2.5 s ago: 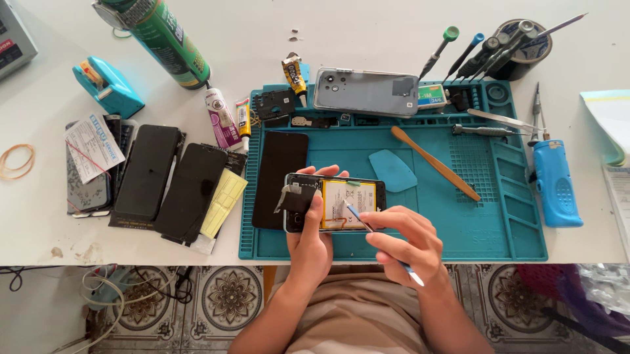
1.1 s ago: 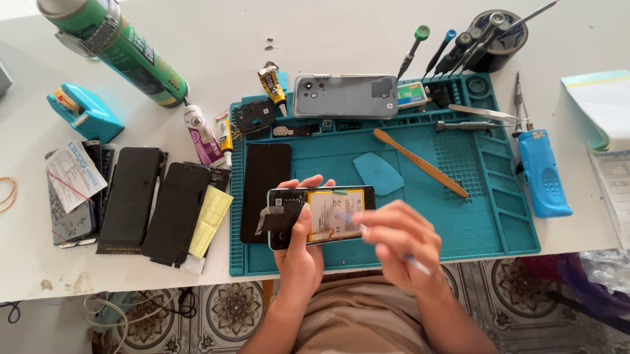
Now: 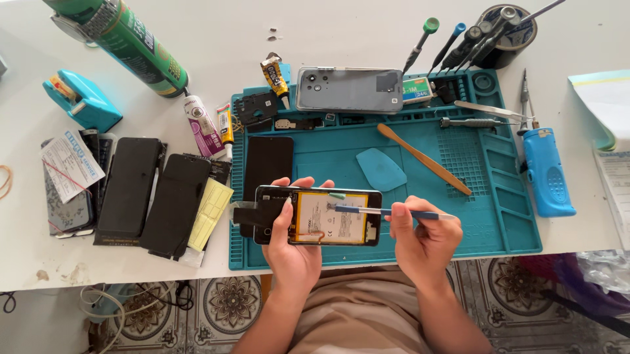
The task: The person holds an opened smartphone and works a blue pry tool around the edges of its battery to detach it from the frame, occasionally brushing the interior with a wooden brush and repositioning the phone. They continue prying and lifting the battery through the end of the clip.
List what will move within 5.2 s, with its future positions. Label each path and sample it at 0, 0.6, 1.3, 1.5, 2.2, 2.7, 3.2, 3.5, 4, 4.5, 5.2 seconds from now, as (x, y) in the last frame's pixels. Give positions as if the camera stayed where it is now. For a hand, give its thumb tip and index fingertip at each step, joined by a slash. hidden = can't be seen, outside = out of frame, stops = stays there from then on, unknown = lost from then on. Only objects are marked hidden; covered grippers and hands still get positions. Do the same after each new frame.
left hand: (286, 205)/(287, 179) (296, 207)/(297, 180) (297, 206)/(296, 179) (297, 205)/(296, 178) (297, 205)/(295, 177) stops

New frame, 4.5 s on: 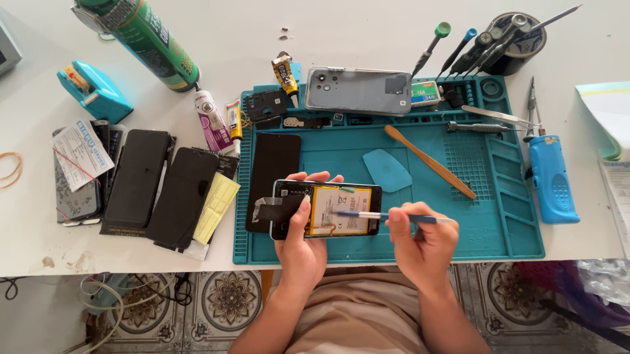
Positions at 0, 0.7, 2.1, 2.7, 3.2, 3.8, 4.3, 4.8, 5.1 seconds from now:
blue pry tool: (392, 217) (392, 213) (395, 219) (411, 211) (404, 214) (404, 213) (399, 214) (401, 213) (405, 211)
left hand: (306, 201)/(303, 174) (306, 202)/(304, 175) (286, 201)/(304, 179) (296, 204)/(308, 180) stops
right hand: (393, 208)/(390, 218) (395, 202)/(395, 216) (400, 209)/(396, 219) (419, 199)/(411, 217) (410, 203)/(405, 213) (409, 202)/(406, 214) (402, 204)/(399, 217) (405, 203)/(401, 214) (411, 200)/(407, 215)

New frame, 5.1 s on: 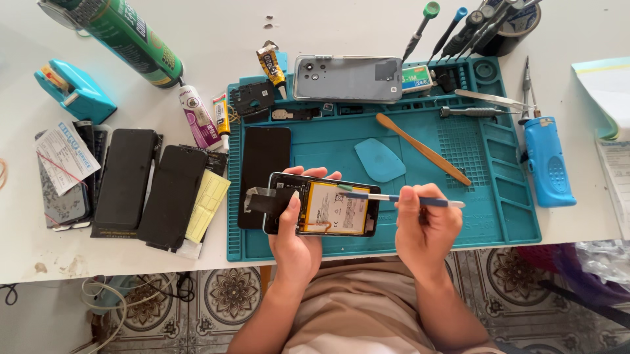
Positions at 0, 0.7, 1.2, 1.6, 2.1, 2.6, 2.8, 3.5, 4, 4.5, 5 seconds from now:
opened smartphone with exposed battery: (323, 206) (322, 205) (324, 206) (348, 204) (326, 213) (318, 210) (313, 212) (333, 227) (327, 220) (331, 216) (327, 213)
blue pry tool: (401, 200) (401, 201) (404, 208) (426, 211) (413, 222) (397, 225) (387, 230) (381, 208) (380, 214) (385, 213) (391, 225)
left hand: (294, 197)/(300, 169) (294, 197)/(298, 168) (306, 204)/(307, 168) (362, 220)/(324, 155) (347, 215)/(330, 167) (339, 208)/(321, 170) (333, 204)/(314, 172) (353, 233)/(334, 195) (351, 225)/(327, 190) (356, 223)/(332, 184) (346, 224)/(329, 177)
right hand: (407, 189)/(403, 203) (397, 192)/(398, 201) (377, 198)/(374, 189) (395, 195)/(389, 187) (382, 205)/(372, 196) (374, 208)/(362, 196) (363, 212)/(354, 203) (360, 202)/(362, 186) (352, 226)/(361, 206) (373, 220)/(361, 196) (360, 223)/(376, 213)

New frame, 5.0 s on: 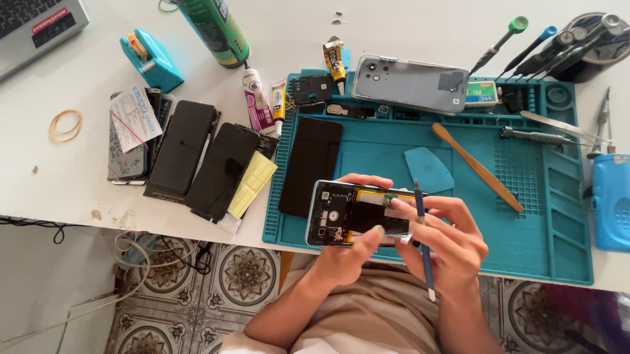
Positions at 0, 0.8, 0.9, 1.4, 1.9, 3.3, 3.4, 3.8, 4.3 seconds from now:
blue pry tool: (424, 239) (428, 240) (431, 236) (426, 238) (418, 232) (429, 231) (432, 231) (447, 228) (443, 229)
left hand: (380, 229)/(369, 180) (372, 213)/(353, 181) (373, 218)/(358, 184) (365, 215)/(374, 194) (371, 212)/(379, 192) (374, 219)/(360, 181) (377, 220)/(363, 182) (391, 226)/(378, 186) (390, 230)/(372, 187)
right hand: (391, 231)/(410, 224) (390, 229)/(403, 225) (391, 227)/(406, 223) (386, 229)/(401, 224) (394, 229)/(398, 226) (389, 223)/(404, 222) (394, 225)/(409, 228) (409, 220)/(423, 227) (403, 223)/(416, 230)

